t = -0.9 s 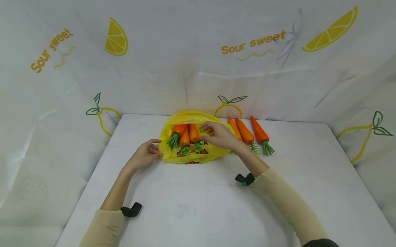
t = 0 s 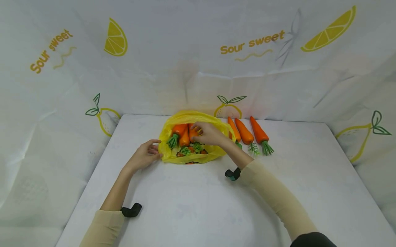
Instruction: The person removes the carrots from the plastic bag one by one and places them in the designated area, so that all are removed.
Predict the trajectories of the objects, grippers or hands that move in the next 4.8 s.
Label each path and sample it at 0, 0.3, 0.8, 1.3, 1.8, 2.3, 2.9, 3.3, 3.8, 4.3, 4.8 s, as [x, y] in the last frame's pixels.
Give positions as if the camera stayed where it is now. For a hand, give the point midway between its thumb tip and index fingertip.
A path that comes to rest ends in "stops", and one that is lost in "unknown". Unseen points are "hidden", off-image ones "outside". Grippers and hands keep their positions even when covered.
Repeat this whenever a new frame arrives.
orange carrot with light green leaves: [193, 134] [193, 134] [193, 134] [194, 134] [194, 134] [194, 135] [197, 136] [197, 137] [197, 138] [209, 130] [228, 121]
right hand: [195, 135] [195, 135] [195, 136] [194, 136] [195, 138] [195, 138] [200, 141] [201, 144] [202, 146] [216, 137] [235, 129]

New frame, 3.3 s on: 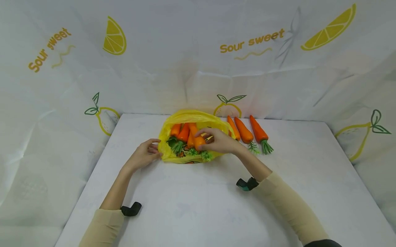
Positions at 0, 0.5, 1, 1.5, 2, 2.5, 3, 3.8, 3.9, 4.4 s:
orange carrot with light green leaves: [197, 137] [197, 137] [209, 129] [227, 121] [251, 118] [266, 121] [271, 127] [271, 130] stops
right hand: [201, 144] [201, 145] [215, 136] [235, 128] [258, 122] [273, 124] [278, 129] [278, 134] stops

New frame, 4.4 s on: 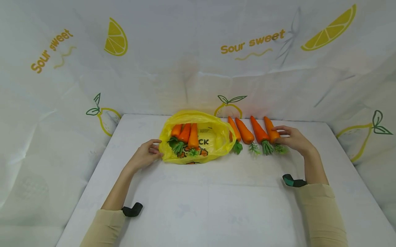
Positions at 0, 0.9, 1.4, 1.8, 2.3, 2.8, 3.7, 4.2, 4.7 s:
right hand: [279, 135] [270, 122] [248, 121] [226, 121] [202, 127] [195, 133] [193, 142] stops

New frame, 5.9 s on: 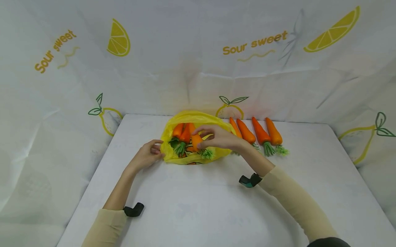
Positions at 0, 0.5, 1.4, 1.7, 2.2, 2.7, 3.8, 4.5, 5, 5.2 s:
orange carrot with light green leaves: [196, 138] [200, 137] [241, 121] [259, 121] [267, 127] [282, 127] [285, 131] stops
right hand: [200, 141] [205, 141] [247, 125] [266, 123] [283, 126] [294, 123] [296, 132] [294, 134] [292, 127] [289, 126]

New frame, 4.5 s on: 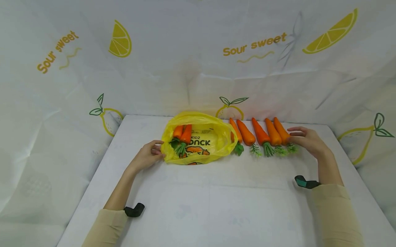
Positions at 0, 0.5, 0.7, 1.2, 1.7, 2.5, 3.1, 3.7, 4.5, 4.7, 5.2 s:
right hand: [293, 134] [292, 128] [289, 126] [271, 122] [244, 125] [215, 135] [201, 135] [191, 137] [185, 139] [185, 140] [188, 138]

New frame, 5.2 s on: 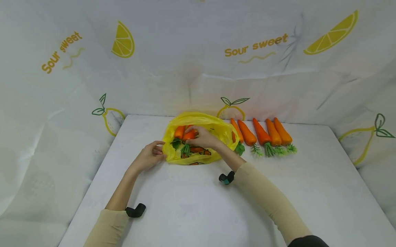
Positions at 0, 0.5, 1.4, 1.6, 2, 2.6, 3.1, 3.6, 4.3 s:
red-orange carrot with dark green stalks: [189, 134] [191, 134] [201, 138] [204, 139] [224, 135] [245, 143] [254, 154] [252, 160] [251, 161]
right hand: [190, 138] [193, 139] [206, 148] [212, 148] [231, 145] [251, 153] [260, 164] [258, 170] [257, 171]

